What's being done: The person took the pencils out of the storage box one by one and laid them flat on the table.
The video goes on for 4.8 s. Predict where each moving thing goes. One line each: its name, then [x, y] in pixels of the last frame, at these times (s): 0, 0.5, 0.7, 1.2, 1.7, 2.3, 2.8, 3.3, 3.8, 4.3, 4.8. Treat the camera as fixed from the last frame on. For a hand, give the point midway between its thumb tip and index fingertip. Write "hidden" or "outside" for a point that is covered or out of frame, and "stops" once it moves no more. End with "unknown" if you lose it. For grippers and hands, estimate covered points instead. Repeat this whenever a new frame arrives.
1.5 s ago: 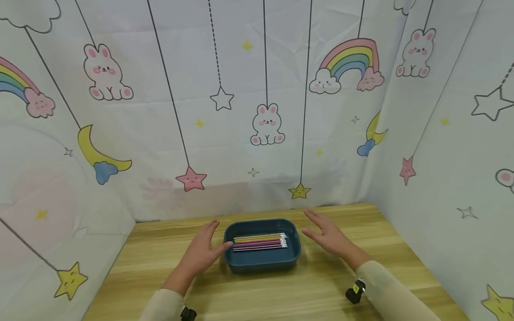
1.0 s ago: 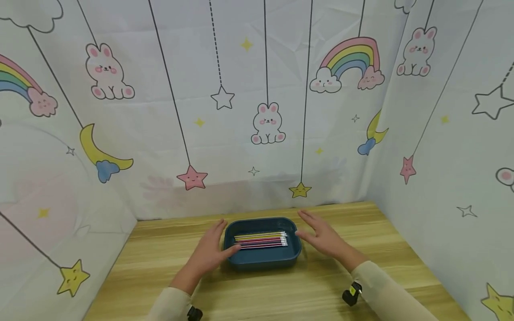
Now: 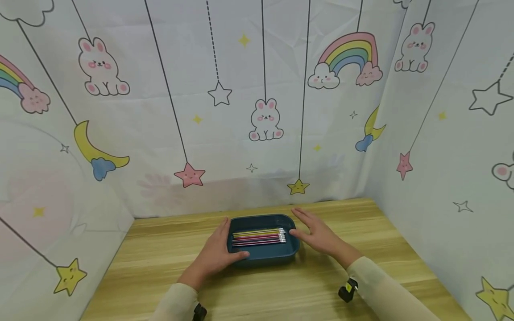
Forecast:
dark blue pencil: [259, 243] [259, 243] [259, 243] [259, 243] [259, 243] [253, 244] [254, 244] [254, 244] [262, 229] [289, 217] [312, 214]

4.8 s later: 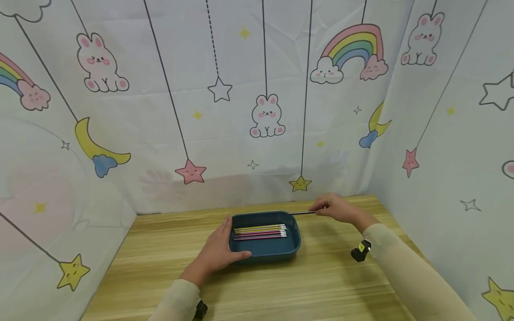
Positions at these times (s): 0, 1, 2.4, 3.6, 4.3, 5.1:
dark blue pencil: [313, 212] [322, 220] stops
right hand: [306, 211] [315, 219] [267, 219] [250, 236] stops

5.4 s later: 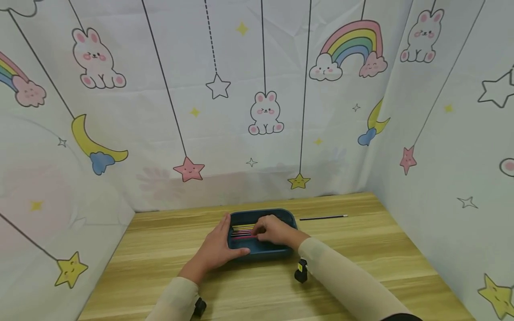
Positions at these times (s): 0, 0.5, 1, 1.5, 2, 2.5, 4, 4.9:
red pencil: [253, 235] [259, 228] [275, 217] [296, 211] [315, 213] [321, 218] [321, 222] [333, 221]
right hand: [250, 235] [254, 226] [271, 217] [292, 210] [309, 212] [317, 216] [314, 219] [274, 217]

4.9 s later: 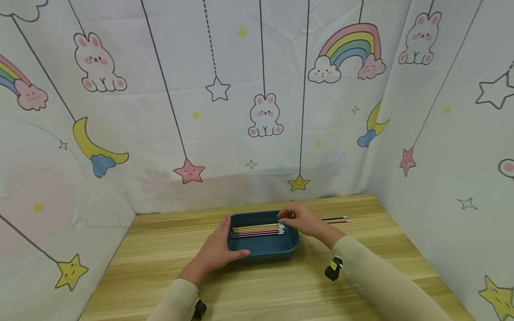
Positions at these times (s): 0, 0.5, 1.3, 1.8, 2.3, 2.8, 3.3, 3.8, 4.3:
dark blue pencil: [257, 235] [257, 235] [251, 237] [253, 238] [253, 238] [254, 235] [258, 227] [274, 222] [297, 219]
right hand: [274, 219] [251, 229] [249, 234] [248, 237] [248, 237] [249, 234] [252, 226] [271, 222] [292, 218]

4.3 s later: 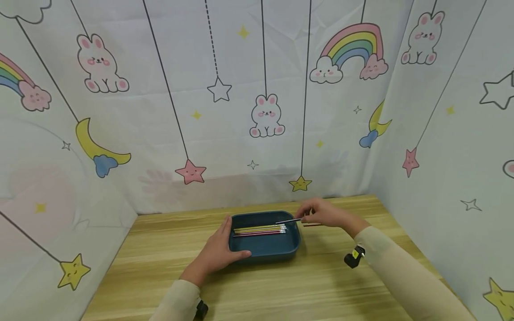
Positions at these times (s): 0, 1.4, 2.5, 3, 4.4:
dark blue pencil: [299, 219] [328, 227] [326, 229] [332, 229] [332, 229]
right hand: [293, 219] [320, 225] [318, 225] [316, 221] [259, 228]

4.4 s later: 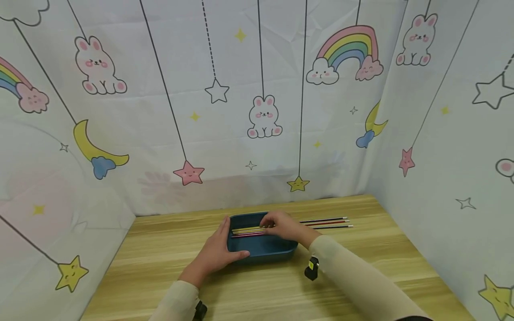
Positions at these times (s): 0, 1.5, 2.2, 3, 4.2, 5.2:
red pencil: [255, 235] [254, 239] [254, 238] [260, 227] [313, 222] [326, 229]
right hand: [257, 228] [250, 238] [250, 236] [260, 226] [308, 221] [320, 227]

